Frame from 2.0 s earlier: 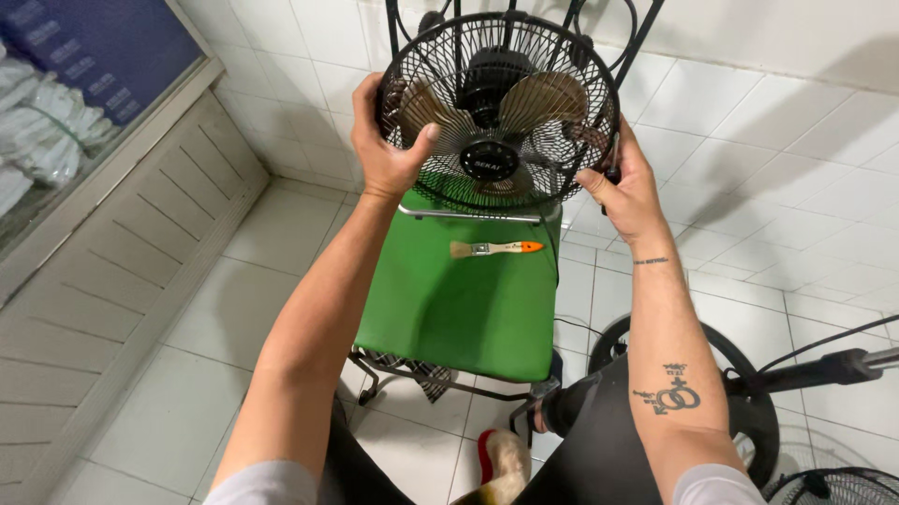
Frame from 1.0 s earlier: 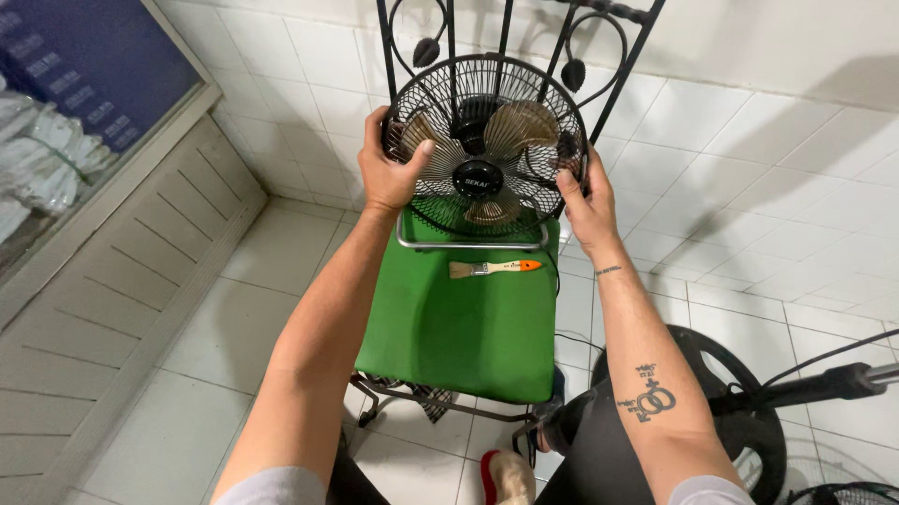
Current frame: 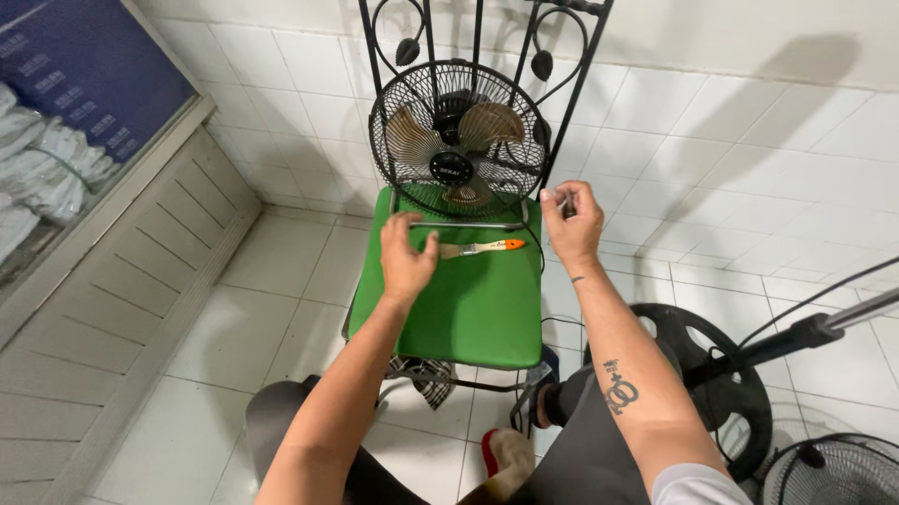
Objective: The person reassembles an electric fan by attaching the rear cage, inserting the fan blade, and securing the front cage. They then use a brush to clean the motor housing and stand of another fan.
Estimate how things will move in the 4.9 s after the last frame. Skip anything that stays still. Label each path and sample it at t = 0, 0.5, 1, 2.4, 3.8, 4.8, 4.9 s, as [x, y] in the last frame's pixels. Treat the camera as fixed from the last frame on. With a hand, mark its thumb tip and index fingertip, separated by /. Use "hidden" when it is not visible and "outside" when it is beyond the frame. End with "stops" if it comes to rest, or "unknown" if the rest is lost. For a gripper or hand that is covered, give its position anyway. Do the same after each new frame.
wooden paintbrush with orange tip: [482, 248] [476, 254] [584, 281] outside outside outside outside
small screwdriver: [565, 205] [492, 273] [630, 306] outside outside outside outside
left hand: [434, 235]/[419, 216] [446, 276]/[449, 273] [540, 269]/[554, 266] outside outside outside outside
right hand: [543, 192]/[557, 189] [501, 281]/[488, 252] [611, 302]/[613, 286] outside outside outside outside

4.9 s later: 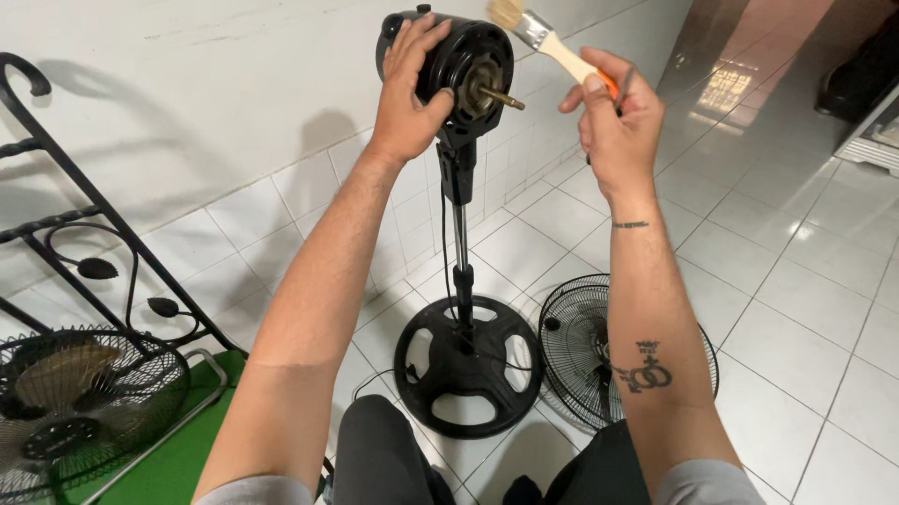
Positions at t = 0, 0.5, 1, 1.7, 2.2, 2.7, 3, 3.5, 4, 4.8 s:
wooden paintbrush with orange tip: [553, 48] [510, 173] [494, 188] [457, 198] [494, 173] [501, 213] [515, 185] [486, 212] [486, 236] [499, 142]
small screwdriver: [621, 95] [556, 202] [530, 223] [470, 233] [520, 220] [533, 230] [539, 236] hidden hidden [542, 185]
left hand: [444, 96]/[447, 28] [437, 111]/[431, 29] [423, 182]/[397, 146] [427, 211]/[416, 175] [435, 176]/[423, 155] [455, 140]/[450, 136] [433, 186]/[432, 181] [447, 218]/[449, 206] [452, 221]/[455, 207] [445, 55]/[425, 65]
right hand: [586, 87]/[578, 67] [532, 188]/[524, 168] [518, 217]/[513, 189] [479, 229]/[471, 195] [508, 216]/[509, 186] [522, 226]/[517, 209] [525, 230]/[528, 206] [506, 246]/[502, 226] [510, 244]/[506, 226] [530, 175]/[521, 162]

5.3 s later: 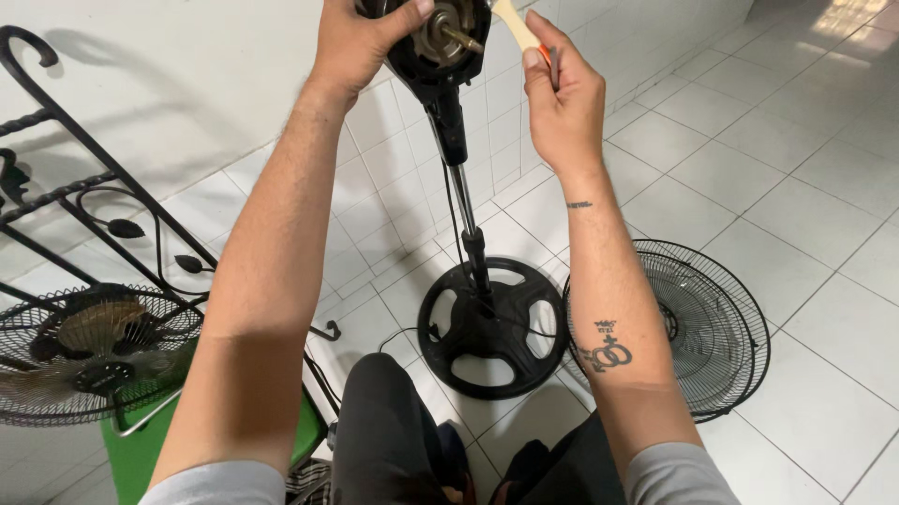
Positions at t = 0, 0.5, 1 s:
wooden paintbrush with orange tip: [517, 27] [534, 24] [349, 218]
small screwdriver: [553, 69] [579, 82] hidden
left hand: [426, 7]/outside [420, 36]/outside [353, 227]/[360, 205]
right hand: [530, 60]/[532, 24] [547, 66]/[547, 36] [385, 244]/[372, 221]

